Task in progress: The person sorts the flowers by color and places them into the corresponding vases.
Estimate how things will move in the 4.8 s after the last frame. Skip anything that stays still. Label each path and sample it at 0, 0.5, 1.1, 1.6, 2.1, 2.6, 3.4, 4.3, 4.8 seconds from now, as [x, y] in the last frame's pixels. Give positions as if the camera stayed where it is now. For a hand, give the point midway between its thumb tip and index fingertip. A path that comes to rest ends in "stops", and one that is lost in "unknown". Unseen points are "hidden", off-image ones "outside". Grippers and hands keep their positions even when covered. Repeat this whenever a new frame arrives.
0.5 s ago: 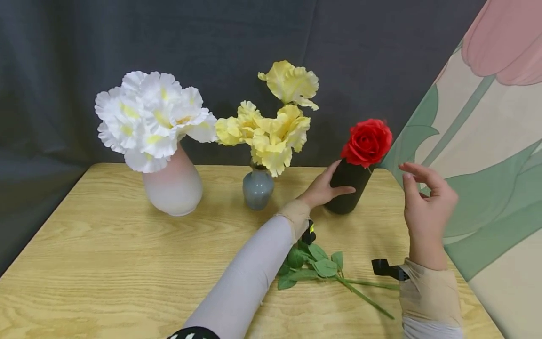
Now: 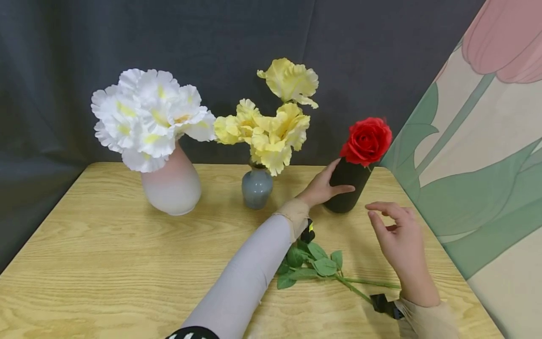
red rose: [321, 264] [321, 264] [301, 253] [301, 254] [305, 253] [305, 253] [320, 244] [363, 195] [413, 173]
right hand: [375, 210] [335, 245] [314, 257] [316, 260] [325, 259] [339, 258] [358, 254] [392, 215] [416, 193]

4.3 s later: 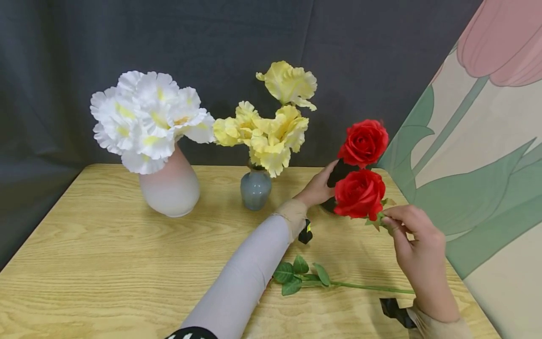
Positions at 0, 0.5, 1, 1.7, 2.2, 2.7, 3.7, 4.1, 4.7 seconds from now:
red rose: [361, 196] [409, 174] [444, 156] [465, 120] [453, 120] [443, 119] [417, 131] [400, 133] [402, 132]
right hand: [389, 216] [413, 194] [431, 171] [438, 130] unknown

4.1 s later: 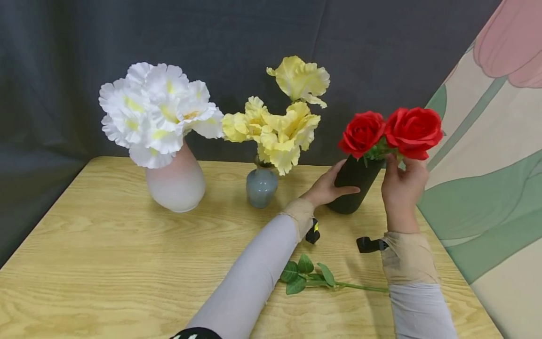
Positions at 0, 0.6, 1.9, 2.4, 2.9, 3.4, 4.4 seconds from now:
red rose: [306, 276] [306, 276] [306, 276] [306, 276] [294, 270] [294, 268] [303, 255]
right hand: [397, 155] [400, 155] [336, 261] [311, 275] [310, 279] [310, 275] [347, 254]

